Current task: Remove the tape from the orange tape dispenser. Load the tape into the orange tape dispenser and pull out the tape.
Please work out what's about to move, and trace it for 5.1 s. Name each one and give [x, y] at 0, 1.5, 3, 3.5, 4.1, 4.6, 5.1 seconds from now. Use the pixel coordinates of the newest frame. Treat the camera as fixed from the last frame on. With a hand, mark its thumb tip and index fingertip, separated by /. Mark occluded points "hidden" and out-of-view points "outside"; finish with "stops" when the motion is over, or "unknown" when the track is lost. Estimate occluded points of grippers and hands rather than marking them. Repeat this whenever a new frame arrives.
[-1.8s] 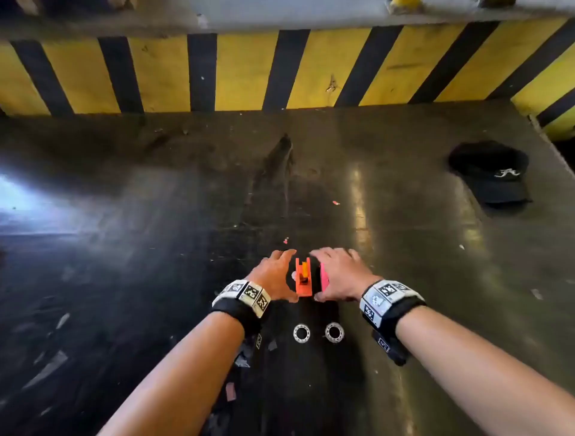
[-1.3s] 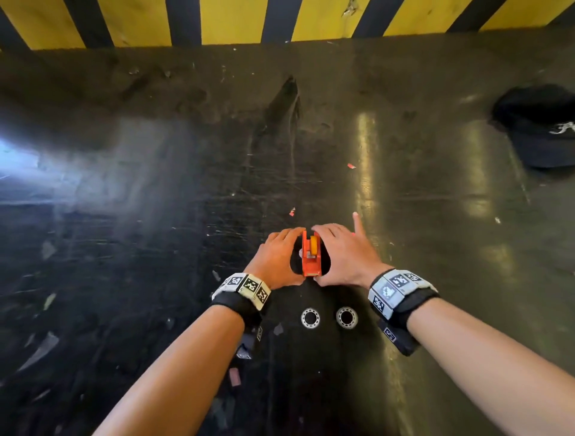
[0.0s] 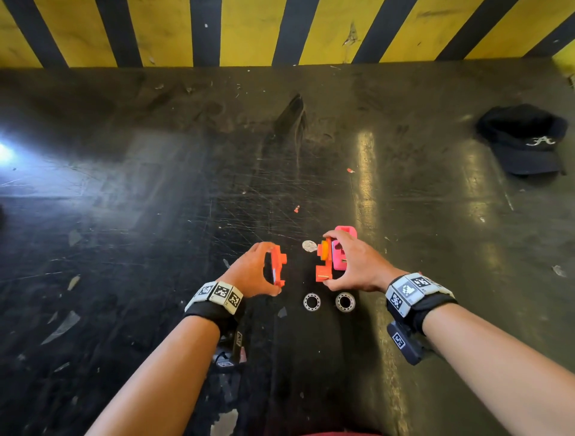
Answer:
orange tape dispenser body: [324, 261] [336, 258] [329, 261] [328, 256] [335, 262] [337, 263] [333, 260]
orange dispenser side cover: [278, 266] [281, 283] [281, 283] [280, 262] [339, 270] [342, 272] [346, 274]
yellow tape roll: [323, 250] hidden [294, 270] stops
clear tape roll: [312, 302] [313, 302] [327, 248] [327, 243] [332, 249] stops
left hand: [281, 291]/[275, 247] [320, 294]/[305, 276] [303, 252]/[295, 235] [284, 281]/[267, 240] [318, 283]/[318, 233] [317, 284]/[322, 232] [324, 287]/[325, 235]
right hand: [322, 284]/[324, 237] [333, 279]/[342, 230] [327, 283]/[330, 240] [327, 277]/[331, 236] [334, 284]/[334, 240] stops

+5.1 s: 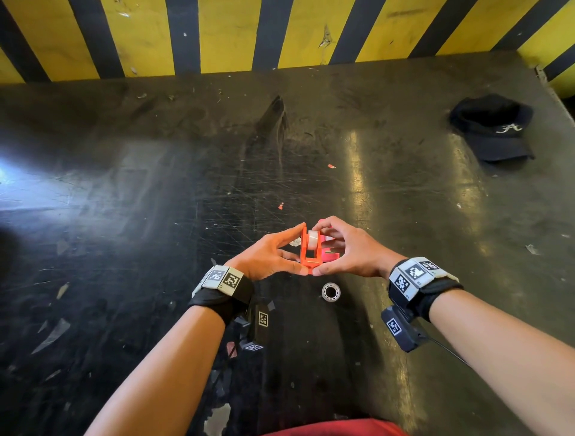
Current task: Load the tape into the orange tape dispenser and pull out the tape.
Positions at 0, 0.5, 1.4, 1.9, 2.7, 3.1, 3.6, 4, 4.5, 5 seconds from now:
left hand: [305, 275]/[306, 227] [309, 264]/[303, 233] [302, 266]/[304, 225] [301, 260]/[301, 228] [303, 263]/[300, 219] [307, 236]/[304, 219] [306, 229]/[307, 222] [304, 228]/[305, 225] [303, 236]/[301, 235] [303, 244]/[303, 242]
right hand: [314, 274]/[313, 232] [314, 266]/[315, 238] [314, 265]/[314, 229] [314, 266]/[311, 231] [310, 266]/[312, 225] [307, 269]/[311, 223] [308, 273]/[312, 224] [310, 275]/[312, 227] [305, 271]/[304, 227] [304, 273]/[299, 223]

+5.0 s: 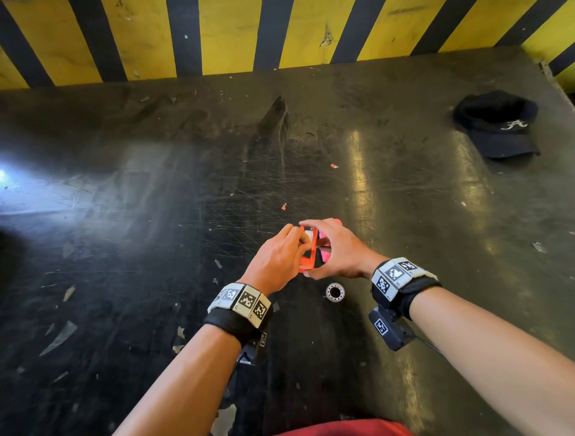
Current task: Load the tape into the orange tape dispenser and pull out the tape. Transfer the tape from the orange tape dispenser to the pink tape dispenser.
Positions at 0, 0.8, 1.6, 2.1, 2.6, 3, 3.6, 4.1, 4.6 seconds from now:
orange tape dispenser body: [309, 250] [308, 253] [316, 253] [316, 249] [314, 247] [314, 248] [313, 250] [310, 254] [303, 236]
orange dispenser side cover: hidden [301, 246] [309, 251] [309, 247] [307, 245] [306, 247] [306, 249] [302, 252] [297, 235]
clear tape roll: [308, 236] [307, 244] [317, 246] [318, 241] [315, 239] [314, 241] [313, 241] [307, 245] [302, 227]
left hand: [307, 245]/[306, 243] [303, 266]/[301, 261] [299, 275]/[304, 278] [300, 280]/[313, 282] [308, 254]/[301, 269] [307, 260]/[304, 272] [312, 270]/[293, 254] [311, 278]/[302, 227] [303, 255]/[296, 212]
right hand: [308, 274]/[303, 224] [307, 278]/[304, 231] [314, 278]/[315, 231] [315, 273]/[319, 229] [313, 274]/[314, 224] [313, 276]/[314, 225] [315, 280]/[312, 224] [319, 282]/[310, 233] [335, 268]/[329, 216]

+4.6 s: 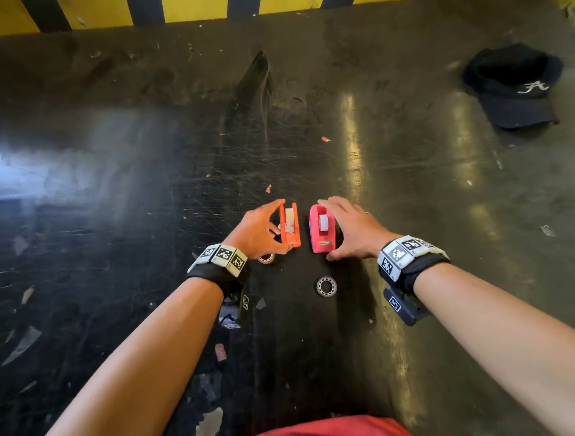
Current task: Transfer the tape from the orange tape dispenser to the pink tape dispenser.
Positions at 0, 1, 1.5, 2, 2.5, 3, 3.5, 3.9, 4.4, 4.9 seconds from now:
clear tape roll: [326, 287] [326, 287] [326, 287] [326, 287] [326, 287] [326, 287] [326, 287] [326, 287] [316, 252] [311, 253]
clear tape roll: [323, 222] [318, 228] [305, 230] [292, 227] [295, 227] [299, 237] [292, 286] [295, 286] stops
small clear plastic spindle: hidden hidden hidden hidden hidden [306, 238] [325, 245] [328, 251] [333, 251] [319, 251]
left hand: [290, 249]/[283, 197] [319, 243]/[319, 214] [306, 247]/[306, 220] [291, 239]/[293, 215] [295, 240]/[293, 213] [300, 251]/[299, 224] [297, 294]/[293, 279] [323, 294]/[325, 263] [316, 260]/[313, 241] [309, 260]/[309, 241]
right hand: [326, 260]/[320, 201] [320, 269]/[322, 201] [328, 263]/[328, 199] [325, 251]/[326, 195] [305, 229]/[304, 227] [301, 239]/[304, 238] [324, 250]/[331, 249] [329, 254]/[335, 251] [335, 252]/[340, 252] [321, 254]/[323, 252]

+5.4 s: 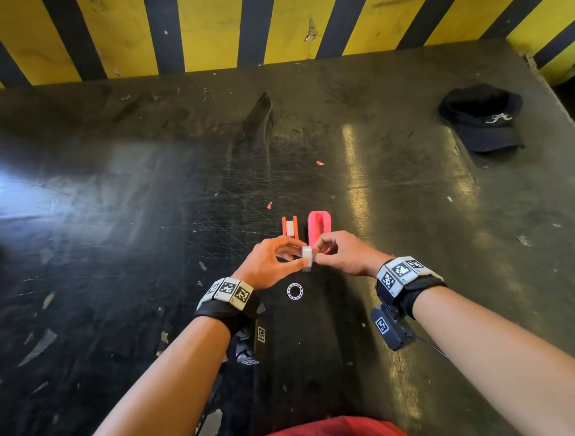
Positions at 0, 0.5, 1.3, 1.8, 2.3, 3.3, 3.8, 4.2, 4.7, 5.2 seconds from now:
pink tape dispenser: [319, 230] [319, 230] [318, 238] [313, 247] [315, 246] [308, 245] [310, 247] [310, 244] [310, 246] [309, 248]
clear tape roll: [307, 258] [307, 259] [310, 231] [313, 238] [315, 239] [309, 237] [311, 236] [309, 235] [311, 238] [310, 241]
left hand: [305, 263]/[305, 247] [305, 262]/[305, 248] [308, 239]/[309, 223] [311, 242]/[310, 227] [313, 244]/[312, 229] [310, 249]/[308, 234] [308, 248]/[310, 246] [308, 252]/[311, 249] [308, 244]/[309, 239] [309, 236]/[308, 231]
right hand: [314, 260]/[314, 258] [322, 252]/[319, 251] [316, 265]/[316, 215] [314, 276]/[313, 220] [315, 275]/[317, 224] [307, 275]/[308, 226] [308, 274]/[309, 228] [309, 272]/[309, 225] [309, 273]/[310, 225] [308, 277]/[314, 233]

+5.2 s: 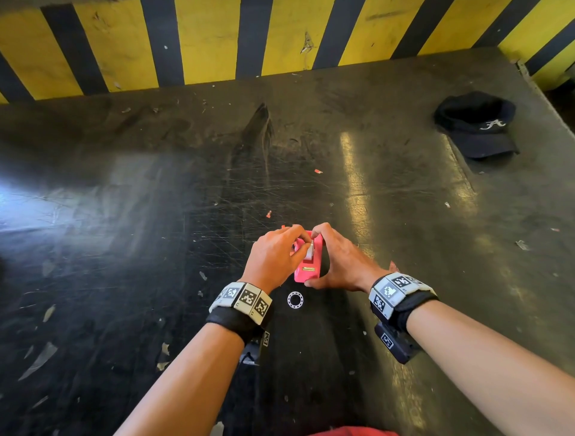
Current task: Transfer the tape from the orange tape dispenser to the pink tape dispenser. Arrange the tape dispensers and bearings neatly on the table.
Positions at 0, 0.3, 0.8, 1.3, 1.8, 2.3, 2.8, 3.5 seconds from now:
pink tape dispenser: [308, 257] [309, 257] [310, 257] [310, 256] [318, 248] [316, 242] [315, 238] [315, 238]
yellow tape roll: hidden hidden hidden hidden hidden [266, 271] [265, 278] [241, 255]
clear tape roll: [309, 250] [310, 249] [310, 248] [311, 248] [319, 242] [316, 237] stops
clear tape roll: [295, 299] [295, 299] [295, 299] [295, 299] [295, 299] [295, 299] [294, 300] [267, 248]
left hand: [309, 244]/[307, 240] [312, 244]/[308, 240] [309, 259]/[309, 256] [307, 277]/[311, 272] [278, 258]/[293, 258] [271, 282]/[271, 255] [267, 287]/[269, 267] [245, 260]/[241, 244]
right hand: [308, 285]/[313, 241] [308, 285]/[313, 241] [307, 286]/[311, 242] [304, 284]/[312, 243] [318, 275]/[321, 235] [318, 268]/[318, 231] [290, 293]/[287, 277] [261, 255]/[259, 242]

